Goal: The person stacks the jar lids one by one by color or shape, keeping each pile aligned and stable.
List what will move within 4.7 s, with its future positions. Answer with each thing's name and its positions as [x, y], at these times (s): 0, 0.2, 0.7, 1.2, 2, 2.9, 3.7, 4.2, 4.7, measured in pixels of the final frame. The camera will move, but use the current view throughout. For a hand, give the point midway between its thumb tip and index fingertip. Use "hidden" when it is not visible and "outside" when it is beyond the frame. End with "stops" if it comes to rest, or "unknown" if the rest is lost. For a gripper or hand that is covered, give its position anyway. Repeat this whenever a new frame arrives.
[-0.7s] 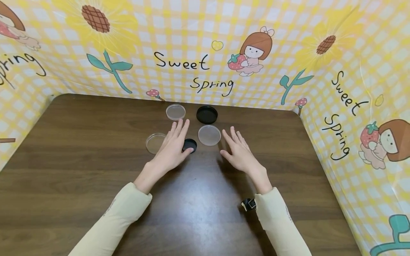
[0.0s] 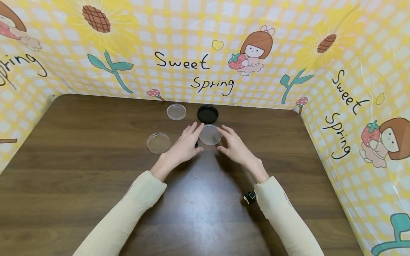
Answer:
large clear jar lid: [210, 135] [210, 135] [212, 135] [211, 135] [211, 135] [210, 143] [209, 160] [208, 167] [208, 169]
left hand: [197, 136] [200, 133] [202, 134] [201, 132] [200, 133] [199, 142] [196, 159] [197, 166] [197, 167]
right hand: [211, 137] [212, 135] [209, 135] [207, 134] [207, 134] [207, 142] [207, 159] [207, 166] [206, 167]

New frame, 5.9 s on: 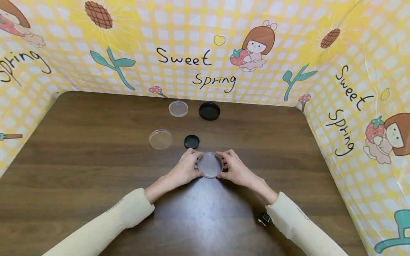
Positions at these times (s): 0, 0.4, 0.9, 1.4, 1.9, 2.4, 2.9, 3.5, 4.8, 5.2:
large clear jar lid: [210, 165] [210, 164] [201, 169] stops
left hand: [198, 163] [197, 162] [186, 157] [166, 149] [146, 137] [145, 136] [146, 138] [148, 140] stops
right hand: [210, 163] [211, 162] [212, 159] [200, 150] [178, 137] [163, 134] [160, 137] stops

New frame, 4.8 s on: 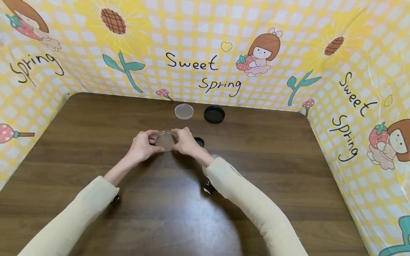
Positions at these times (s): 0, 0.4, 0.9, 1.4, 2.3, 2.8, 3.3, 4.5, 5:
medium clear jar lid: [166, 141] [167, 141] [170, 143] [178, 142] [192, 147] [198, 150] [208, 156] [215, 165] [215, 166]
left hand: [155, 140] [156, 140] [160, 142] [167, 142] [181, 148] [188, 150] [197, 156] [205, 164] [205, 164]
right hand: [165, 139] [167, 138] [171, 141] [178, 141] [192, 147] [198, 150] [207, 156] [214, 164] [214, 164]

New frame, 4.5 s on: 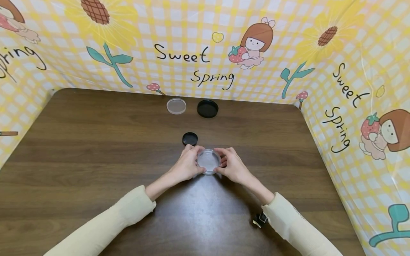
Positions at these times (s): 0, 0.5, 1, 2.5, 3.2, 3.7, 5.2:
left hand: [199, 160] [198, 160] [199, 160] [198, 158] [189, 150] [178, 136] [161, 109]
right hand: [208, 160] [207, 160] [208, 161] [207, 159] [203, 147] [196, 137] [176, 111]

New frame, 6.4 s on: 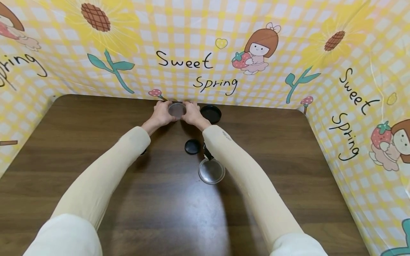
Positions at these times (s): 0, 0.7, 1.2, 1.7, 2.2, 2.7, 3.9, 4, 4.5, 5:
small frosted clear jar lid: [177, 110] [176, 110] [176, 111] [176, 113] [175, 115] [177, 117] [187, 127] [188, 128] [196, 141] [205, 155]
left hand: [168, 111] [167, 112] [166, 112] [166, 113] [166, 116] [167, 118] [177, 129] [178, 130] [185, 142] [195, 155]
right hand: [175, 110] [174, 110] [174, 111] [174, 112] [174, 115] [175, 117] [186, 128] [187, 129] [195, 142] [203, 155]

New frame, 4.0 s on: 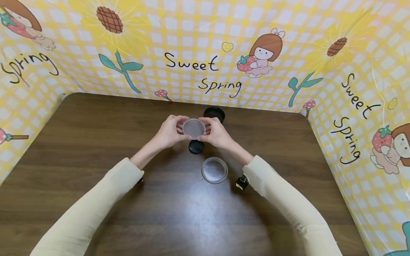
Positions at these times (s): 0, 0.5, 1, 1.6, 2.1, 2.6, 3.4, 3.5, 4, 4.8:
small frosted clear jar lid: [193, 128] [201, 141] [209, 154] [214, 165] stops
left hand: [183, 129] [190, 142] [199, 154] [205, 164] [205, 167] [204, 166] [203, 162] [203, 161] [199, 148] [192, 119]
right hand: [192, 129] [199, 141] [207, 154] [213, 165] [213, 167] [212, 166] [214, 162] [215, 160] [218, 143] [213, 122]

